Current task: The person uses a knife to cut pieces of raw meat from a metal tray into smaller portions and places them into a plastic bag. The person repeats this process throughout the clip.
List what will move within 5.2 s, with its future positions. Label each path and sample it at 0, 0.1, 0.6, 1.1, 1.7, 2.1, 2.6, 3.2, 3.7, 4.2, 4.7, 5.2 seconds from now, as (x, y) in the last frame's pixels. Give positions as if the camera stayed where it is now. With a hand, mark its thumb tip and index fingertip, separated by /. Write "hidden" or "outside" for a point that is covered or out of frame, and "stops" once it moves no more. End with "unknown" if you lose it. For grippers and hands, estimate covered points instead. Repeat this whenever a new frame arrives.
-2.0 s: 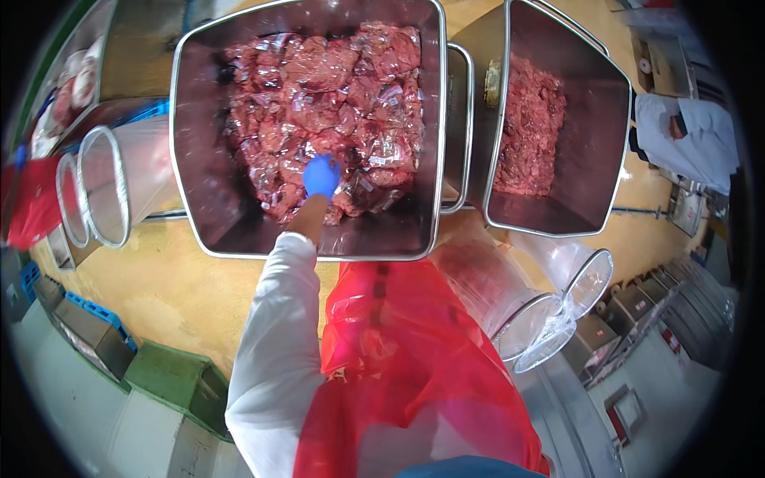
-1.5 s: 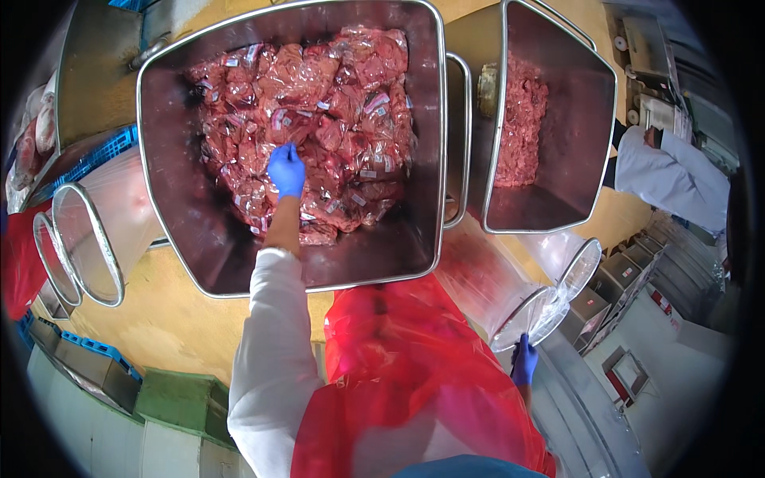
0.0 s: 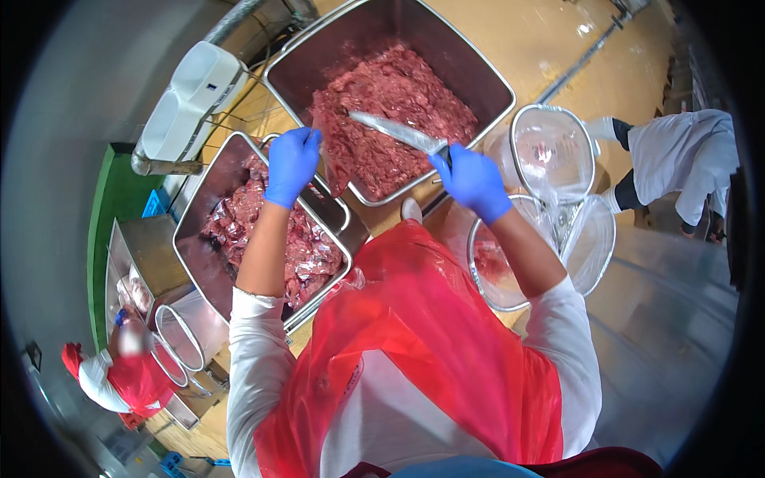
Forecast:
black-handled knife: (404, 134) (412, 158) (415, 137) (322, 127) (547, 88) (459, 139) (470, 50) (417, 27) (530, 113) (542, 287) (513, 244) (529, 298)
clear plastic meat bag: (333, 149) (337, 154) (345, 148) (345, 130) (407, 111) (409, 112) (398, 100) (372, 89) (425, 121) (526, 256) hidden hidden
left hand: (318, 132)/(312, 143) (330, 139)/(324, 149) (326, 144)/(327, 150) (333, 156)/(333, 153) (391, 107)/(393, 118) (394, 88)/(408, 102) (355, 78)/(363, 89) (291, 164)/(302, 177) (290, 250)/(296, 254) (295, 271)/(297, 278) (304, 278)/(304, 281) (287, 260)/(288, 264)
right hand: (434, 158)/(452, 158) (438, 181)/(456, 180) (439, 155)/(454, 155) (345, 148)/(364, 147) (555, 105)/(566, 120) (429, 158)/(437, 162) (438, 78)/(450, 77) (393, 56)/(401, 57) (492, 120)/(490, 125) (538, 310)/(543, 318) (506, 258)/(513, 255) (527, 315)/(533, 330)

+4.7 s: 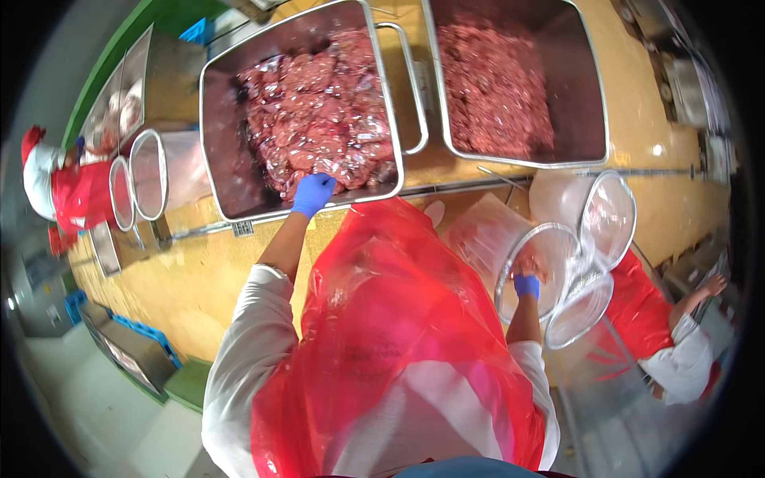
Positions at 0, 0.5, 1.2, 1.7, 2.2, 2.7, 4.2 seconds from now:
black-handled knife: (525, 265) (530, 320) (557, 253) (369, 44) outside (502, 112) (652, 150)
clear plastic meat bag: hidden (320, 167) (330, 140) (343, 108) (462, 67) (476, 89) (589, 116)
left hand: (334, 180)/(329, 182) (306, 153)/(304, 157) (325, 143)/(326, 142) (317, 114)/(314, 110) (421, 64)/(415, 63) (479, 78)/(474, 74) (560, 74)/(558, 83)
right hand: (513, 273)/(518, 274) (521, 334)/(518, 350) (546, 273)/(541, 290) (380, 96)/(387, 87) (509, 30)/(519, 34) (508, 145)/(517, 153) (629, 130)/(627, 132)

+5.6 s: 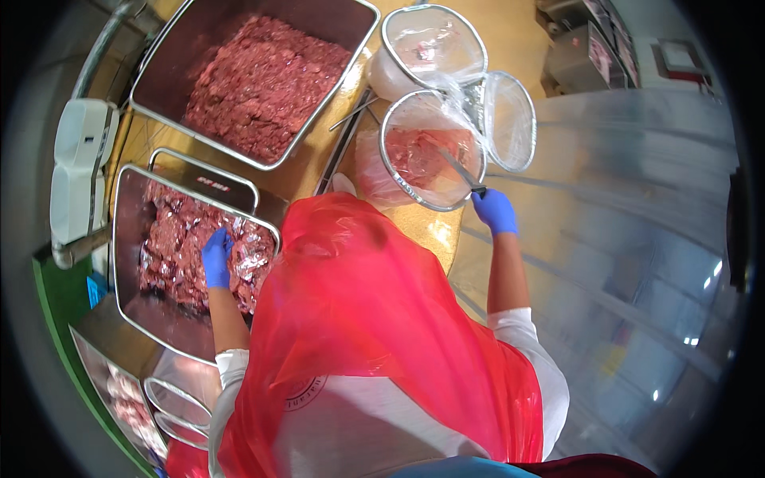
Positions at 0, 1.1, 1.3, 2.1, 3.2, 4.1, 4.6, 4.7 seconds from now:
black-handled knife: (460, 171) hidden hidden (160, 163) (251, 121) (313, 84) outside outside
clear plastic meat bag: hidden (166, 244) (164, 243) (205, 221) (201, 155) (275, 122) (308, 56) (312, 43)
left hand: (222, 232)/(226, 229) (158, 246)/(160, 252) (157, 247)/(159, 250) (159, 267)/(164, 265) (177, 141)/(172, 141) (244, 73)/(247, 75) (248, 66)/(252, 69) (246, 58)/(253, 62)
right hand: (476, 194)/(485, 199) (484, 186)/(490, 197) (494, 200)/(500, 209) (176, 219)/(178, 207) (286, 129)/(306, 116) (315, 122)/(317, 116) (318, 7)/outside outside

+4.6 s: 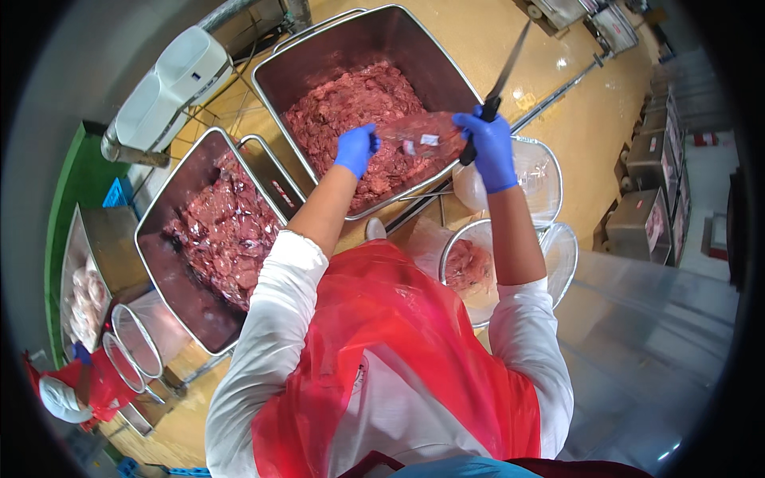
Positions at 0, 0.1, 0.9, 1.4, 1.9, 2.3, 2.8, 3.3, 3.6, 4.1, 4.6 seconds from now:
black-handled knife: (500, 84) (502, 63) (474, 43) (543, 222) (552, 342) (512, 360) (322, 207) (218, 164) (202, 109) (377, 130) (361, 129)
clear plastic meat bag: (418, 139) (428, 130) (425, 110) (430, 129) (517, 280) (492, 293) hidden hidden hidden hidden hidden
clear plastic meat bag: hidden hidden hidden hidden (247, 177) (246, 179) (241, 234) (213, 248) (230, 202) (294, 150) (318, 141)
left hand: (368, 122)/(371, 127) (372, 116)/(375, 123) (234, 280)/(239, 277) (245, 260)/(249, 259) (245, 174)/(243, 174) (245, 174)/(243, 175) (228, 228)/(231, 229) (190, 264)/(192, 258) (202, 216)/(189, 205) (284, 117)/(277, 119) (297, 121)/(294, 122)
right hand: (457, 118)/(472, 118) (462, 103)/(479, 105) (431, 68)/(439, 70) (446, 112)/(445, 114) (541, 317)/(536, 320) (509, 343)/(512, 351) (316, 241)/(319, 227) (219, 219)/(230, 217) (219, 181)/(236, 172) (405, 162)/(425, 165) (353, 184)/(371, 182)

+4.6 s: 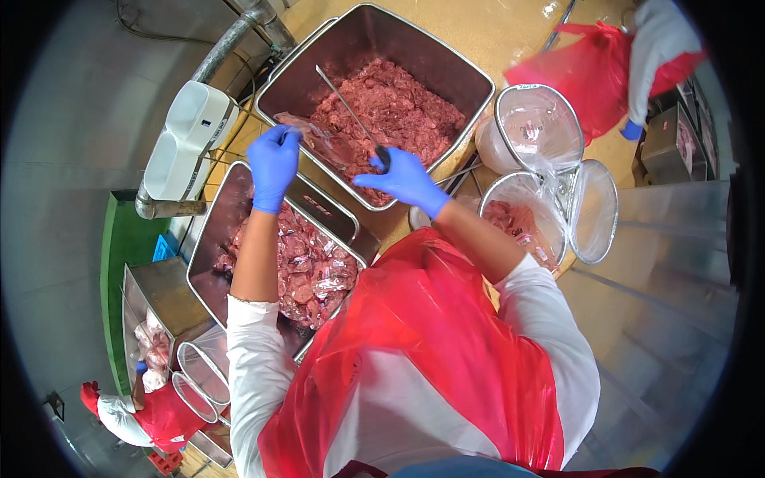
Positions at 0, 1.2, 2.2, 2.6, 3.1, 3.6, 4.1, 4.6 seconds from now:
black-handled knife: (356, 119) (476, 68) (444, 136) (453, 110) (349, 124) (431, 156) (470, 106) (484, 24)
clear plastic meat bag: (320, 141) (431, 127) (406, 173) (384, 136) (350, 149) (365, 170) (406, 111) (410, 93)
left hand: (296, 129)/(295, 130) (394, 135)/(392, 125) (373, 177)/(365, 182) (359, 118)/(353, 121) (337, 151)/(334, 149) (339, 153)/(346, 150) (368, 94)/(373, 92) (365, 99)/(369, 103)
right hand: (364, 170)/(382, 164) (433, 125)/(443, 121) (432, 154)/(439, 154) (467, 158)/(480, 162) (380, 142)/(388, 142) (425, 185)/(427, 191) (436, 128)/(447, 130) (440, 62)/(452, 64)

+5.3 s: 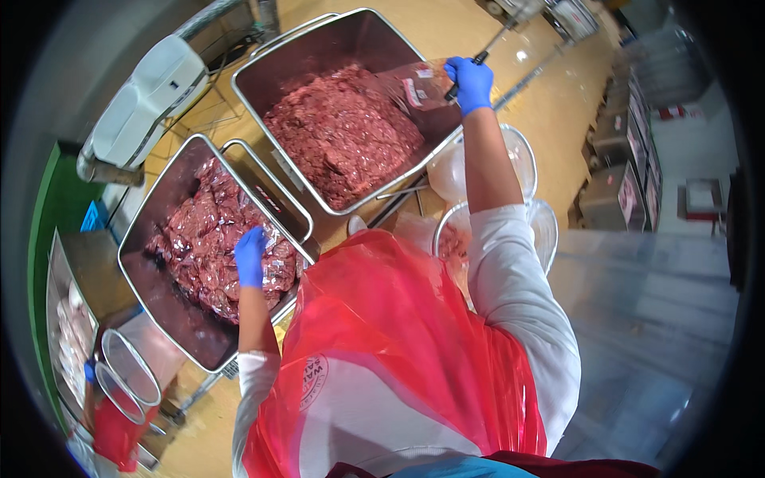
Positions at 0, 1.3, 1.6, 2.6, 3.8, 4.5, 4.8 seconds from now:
black-handled knife: (482, 54) (483, 68) (502, 70) (483, 276) (472, 267) (207, 164) (219, 126)
clear plastic meat bag: (417, 88) (418, 127) (430, 109) (447, 261) hidden hidden hidden
clear plastic meat bag: hidden hidden hidden hidden (259, 212) (221, 242) (223, 237)
left hand: (261, 230)/(262, 228) (403, 111)/(402, 105) (399, 98)/(402, 94) (375, 241)/(369, 229) (257, 215)/(258, 213) (206, 244)/(206, 238) (201, 236)/(202, 230)
right hand: (451, 57)/(453, 60) (454, 102)/(459, 106) (474, 100)/(473, 104) (466, 265)/(468, 267) (476, 284)/(476, 303) (226, 221)/(226, 213) (227, 203)/(241, 191)

